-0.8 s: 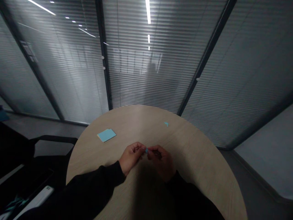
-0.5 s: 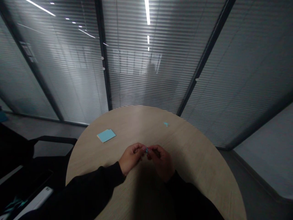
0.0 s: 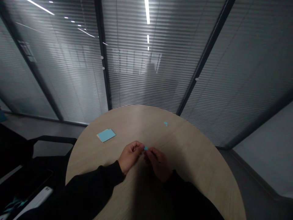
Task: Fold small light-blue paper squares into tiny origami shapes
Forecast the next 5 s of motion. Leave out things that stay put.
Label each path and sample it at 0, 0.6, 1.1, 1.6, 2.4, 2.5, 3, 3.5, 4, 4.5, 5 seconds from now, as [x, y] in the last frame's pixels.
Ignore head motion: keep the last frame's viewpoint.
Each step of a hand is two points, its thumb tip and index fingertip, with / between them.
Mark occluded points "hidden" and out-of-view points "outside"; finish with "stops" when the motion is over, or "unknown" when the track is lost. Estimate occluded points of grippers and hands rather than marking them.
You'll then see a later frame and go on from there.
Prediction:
left hand: [145, 145]/[143, 150] [148, 149]/[146, 154] [147, 148]/[145, 155] [148, 150]/[146, 150] [148, 149]/[148, 154] [147, 149]/[148, 153] stops

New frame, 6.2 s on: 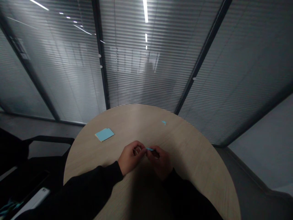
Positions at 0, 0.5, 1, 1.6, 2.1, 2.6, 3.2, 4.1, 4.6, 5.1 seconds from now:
left hand: [147, 150]/[145, 151] [147, 150]/[145, 146] [147, 150]/[146, 147] [146, 149]/[146, 148] [147, 151]/[146, 150] [145, 145]/[145, 144] [147, 148]/[146, 150] [149, 152]/[148, 150] [149, 150]/[146, 150] [146, 148]/[147, 147]

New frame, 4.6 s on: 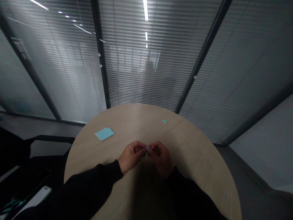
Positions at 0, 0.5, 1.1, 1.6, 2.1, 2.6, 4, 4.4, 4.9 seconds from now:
right hand: [148, 148]/[152, 150] [148, 149]/[148, 147] [149, 150]/[149, 145] [148, 150]/[148, 147] [148, 150]/[149, 149] [148, 149]/[148, 149] [147, 149]/[151, 149] [148, 149]/[149, 144] [149, 147]/[148, 146]

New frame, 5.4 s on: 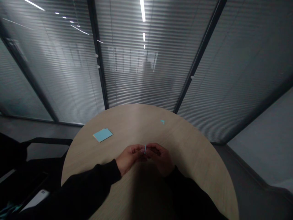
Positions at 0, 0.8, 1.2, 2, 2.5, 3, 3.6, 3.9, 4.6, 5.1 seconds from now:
right hand: [146, 151]/[146, 149] [149, 150]/[147, 145] [151, 152]/[146, 150] [151, 152]/[150, 153] [151, 151]/[150, 154] [150, 152]/[149, 153] [148, 151]/[150, 151] [148, 151]/[149, 152] stops

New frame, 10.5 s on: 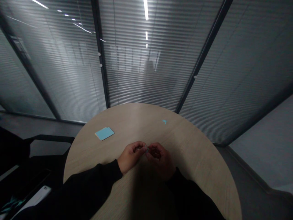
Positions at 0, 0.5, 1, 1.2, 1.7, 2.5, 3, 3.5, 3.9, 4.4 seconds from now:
left hand: [147, 149]/[147, 150] [147, 148]/[146, 149] [147, 147]/[146, 147] [146, 146]/[145, 146] [145, 146]/[145, 145] [146, 148]/[146, 147] [146, 150]/[146, 145] [149, 153]/[147, 147] [146, 148]/[146, 148] [148, 152]/[146, 143]

